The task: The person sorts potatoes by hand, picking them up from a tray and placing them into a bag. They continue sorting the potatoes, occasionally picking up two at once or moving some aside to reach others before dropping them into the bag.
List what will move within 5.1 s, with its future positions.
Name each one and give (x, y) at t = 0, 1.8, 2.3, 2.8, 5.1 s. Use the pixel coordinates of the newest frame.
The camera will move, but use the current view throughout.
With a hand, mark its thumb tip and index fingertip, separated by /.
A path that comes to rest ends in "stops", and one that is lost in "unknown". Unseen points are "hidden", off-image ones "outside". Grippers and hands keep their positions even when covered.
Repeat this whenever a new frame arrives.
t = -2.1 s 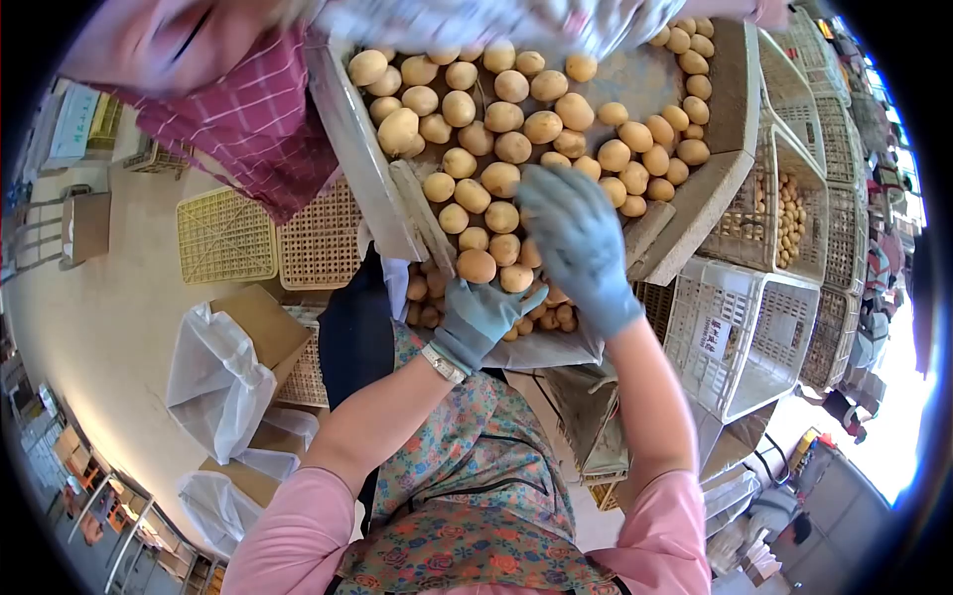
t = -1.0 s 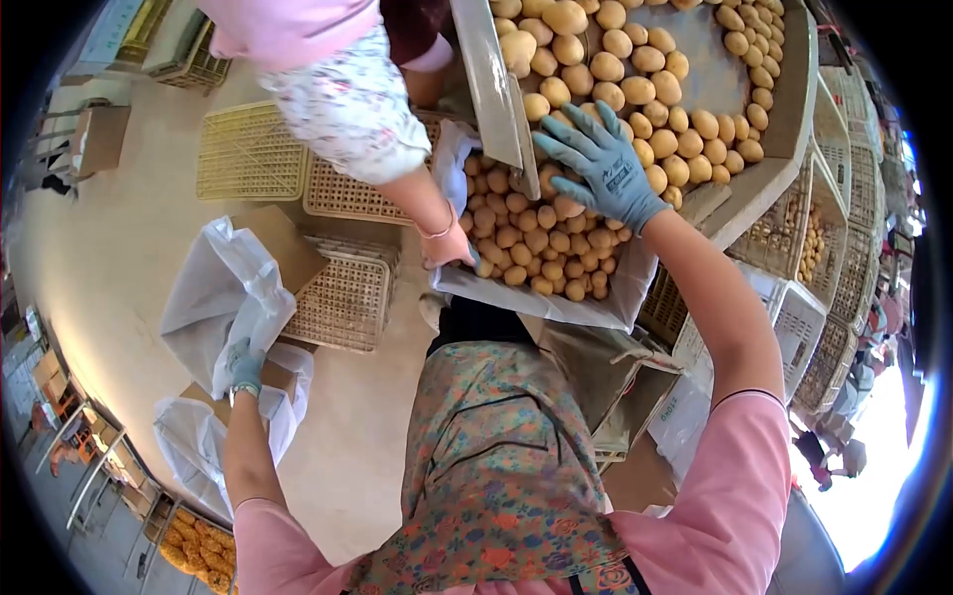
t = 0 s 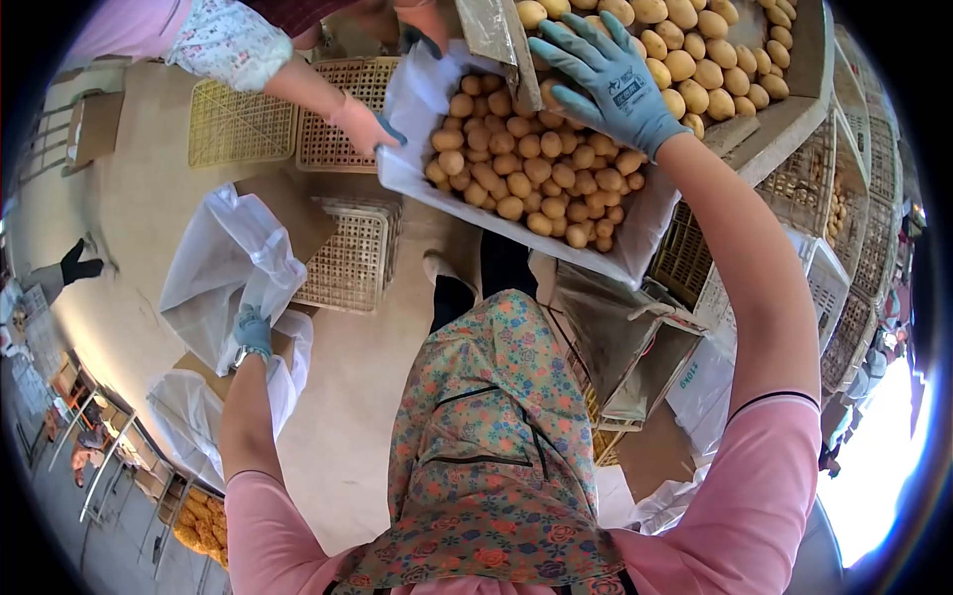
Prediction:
cardboard box with white plastic liner: (243, 271) (470, 196) (527, 151) (509, 140) (509, 140)
left hand: (264, 314)/(257, 306) (561, 277)/(566, 271) (590, 227)/(609, 212) (433, 379)/(409, 370) (560, 123)/(598, 108)
right hand: (557, 96)/(540, 42) (559, 89)/(537, 43) (556, 82)/(535, 41) (554, 83)/(525, 34) (598, 135)/(603, 96)

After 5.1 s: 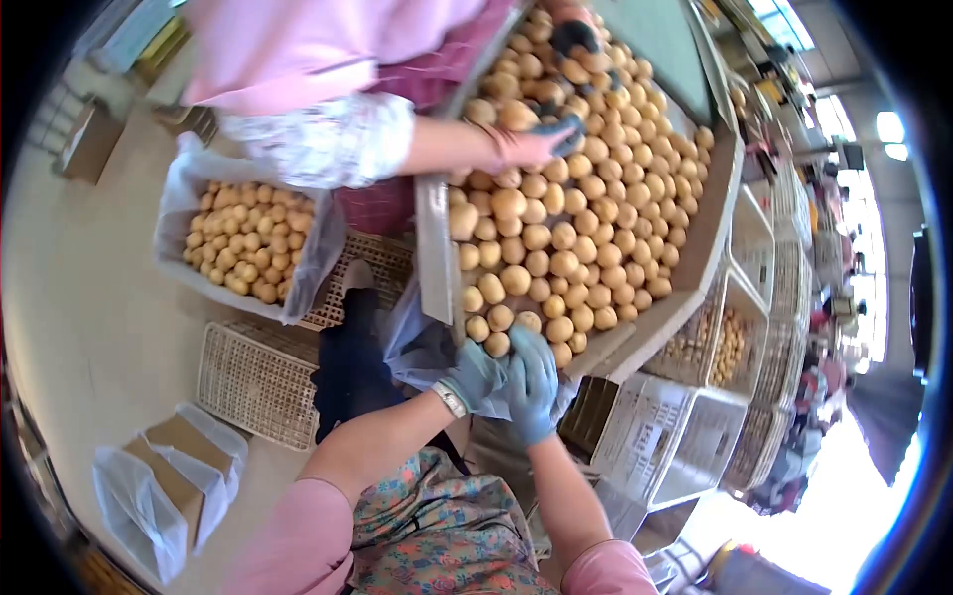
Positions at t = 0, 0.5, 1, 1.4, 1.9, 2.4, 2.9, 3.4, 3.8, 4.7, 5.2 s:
pair of yellow potatoes: hidden hidden hidden hidden (530, 313) (529, 320) (539, 381) (592, 475) (606, 508) (626, 525) (637, 512)
left hand: (483, 334)/(512, 326) (473, 322)/(509, 319) (482, 330)/(511, 320) (466, 316)/(508, 318) (480, 318)/(515, 314) (478, 320)/(511, 319) (481, 329)/(520, 327) (492, 318)/(518, 317) (498, 317)/(521, 321) (480, 304)/(507, 311) (491, 311)/(513, 313)
right hand: (506, 365)/(513, 338) (498, 414)/(495, 394) (513, 349)/(526, 317) (525, 293)/(529, 276) (537, 331)/(551, 302) (523, 329)/(538, 293) (575, 380)/(546, 351) (626, 480)/(613, 449) (631, 513)/(621, 487) (653, 509)/(637, 491) (640, 524)/(649, 482)

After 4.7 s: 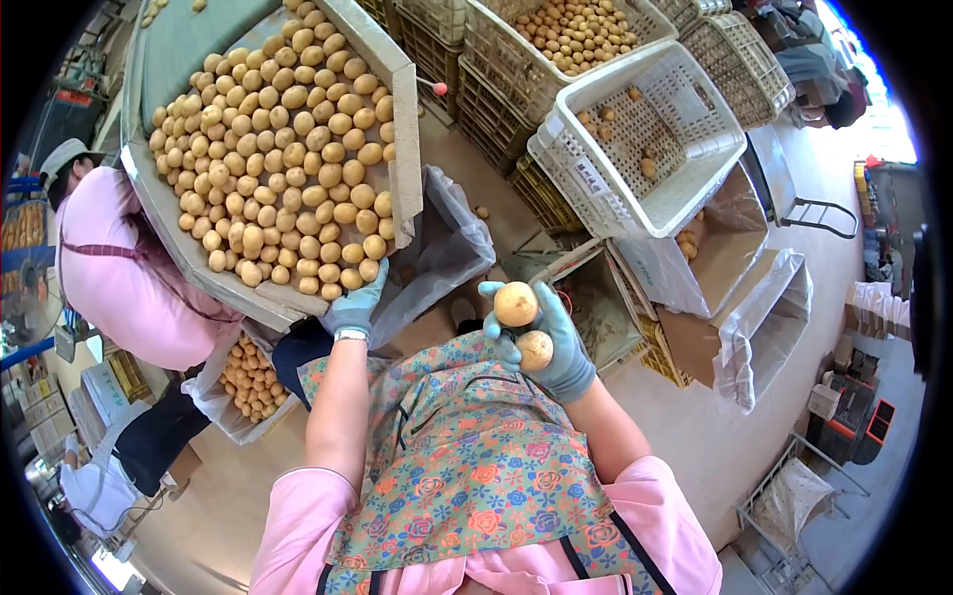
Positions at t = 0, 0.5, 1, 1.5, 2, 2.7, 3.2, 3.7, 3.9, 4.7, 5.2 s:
pair of yellow potatoes: (523, 324) (484, 316) (486, 336) (608, 282) hidden hidden hidden hidden hidden hidden hidden
left hand: (326, 275)/(349, 252) (332, 271)/(349, 251) (331, 267)/(351, 247) (331, 271)/(349, 249) (328, 281)/(341, 253) (329, 290)/(342, 262) (345, 292)/(355, 269) stops
right hand: (545, 279)/(484, 289) (482, 332)/(471, 275) (496, 299)/(460, 289) (633, 257)/(605, 248) (464, 339)/(459, 331) (363, 258)/(341, 253) (387, 213)/(370, 194) (354, 185)/(359, 155) (302, 270)/(297, 240) (365, 295)/(364, 269) (370, 304)/(365, 267)

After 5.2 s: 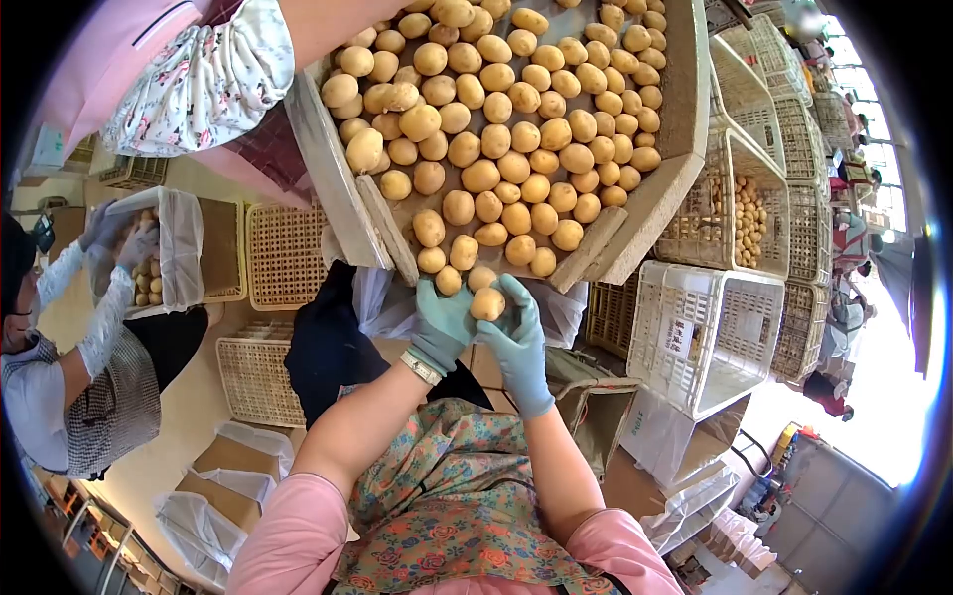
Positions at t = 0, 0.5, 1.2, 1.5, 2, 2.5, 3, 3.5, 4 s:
small round potato: (487, 303) (513, 343) hidden hidden hidden hidden hidden hidden hidden
large round potato: (459, 207) (459, 207) (459, 207) (440, 211) (454, 245) hidden hidden hidden hidden
left hand: (428, 267)/(473, 254) (429, 267)/(482, 254) (426, 269)/(453, 255) (420, 263)/(458, 246) (427, 264)/(465, 246) (435, 256)/(471, 239) (430, 270)/(456, 258) (427, 265)/(462, 247) (423, 266)/(461, 249)
right hand: (484, 324)/(505, 279) (509, 361)/(523, 323) (517, 207)/(547, 184) (443, 233)/(437, 184) (438, 273)/(484, 208) (615, 323)/(612, 328) (544, 247)/(568, 218) (482, 246)/(484, 215) (482, 229)/(485, 194)

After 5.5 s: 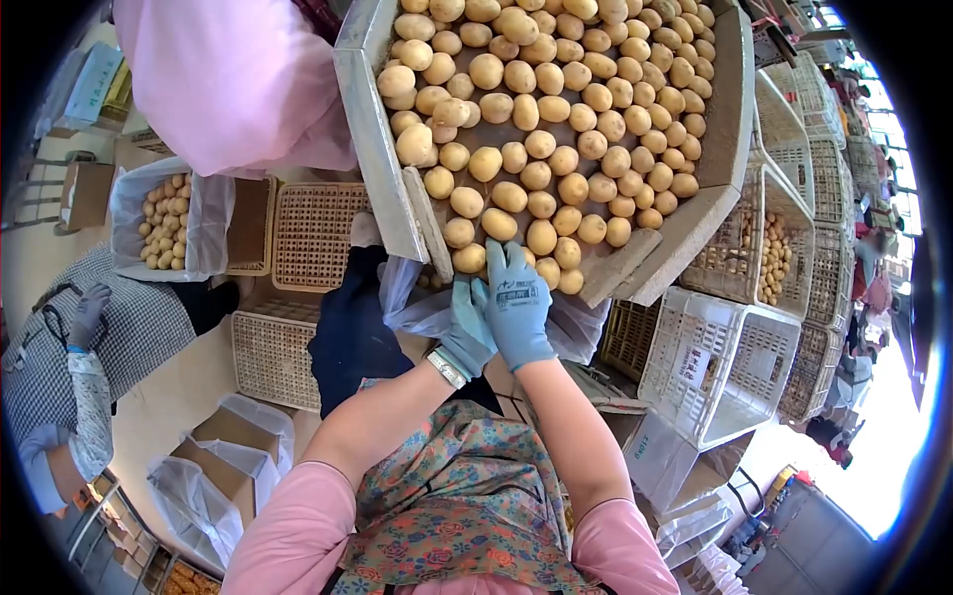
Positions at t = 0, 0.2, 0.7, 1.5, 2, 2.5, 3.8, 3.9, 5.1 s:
round yellow potato: hidden hidden hidden (568, 286) (553, 297) (541, 305) hidden hidden hidden
left hand: (461, 269)/(493, 255) (465, 268)/(492, 259) (463, 263)/(502, 253) (463, 262)/(507, 250) (451, 262)/(492, 252) (476, 269)/(502, 262) (470, 257)/(513, 245) (471, 257)/(514, 245) (499, 286)/(504, 258)
right hand: (478, 281)/(490, 245) (499, 304)/(514, 274) (551, 361)/(559, 338) (542, 297)/(569, 251) (534, 313)/(556, 259) (565, 286)/(520, 266) (600, 256)/(606, 219) (589, 271)/(588, 237) (468, 234)/(490, 190)

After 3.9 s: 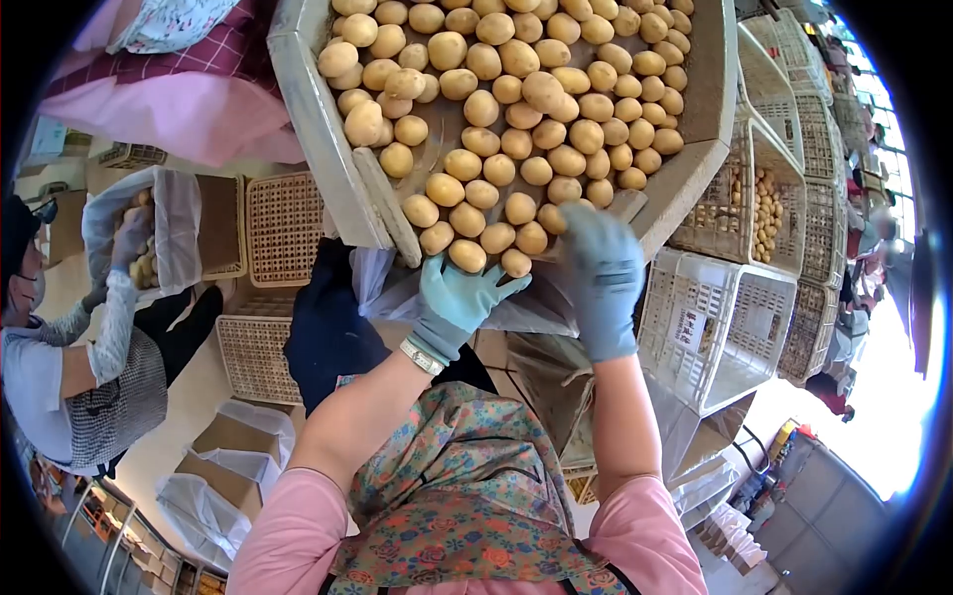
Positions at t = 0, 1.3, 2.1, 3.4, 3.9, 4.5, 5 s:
small tan potato: hidden hidden hidden (496, 285) (495, 283) (519, 300) (575, 369)
left hand: (439, 237)/(486, 219) (474, 264)/(477, 233) (446, 252)/(472, 239) (435, 243)/(479, 223) (433, 244)/(476, 229) (501, 272)/(491, 246) (450, 237)/(502, 228)
right hand: (569, 240)/(565, 204) (433, 213)/(452, 162) (560, 260)/(563, 216) (471, 317)/(481, 322) (495, 282)/(502, 262) (537, 304)/(528, 272) (591, 368)/(580, 360)

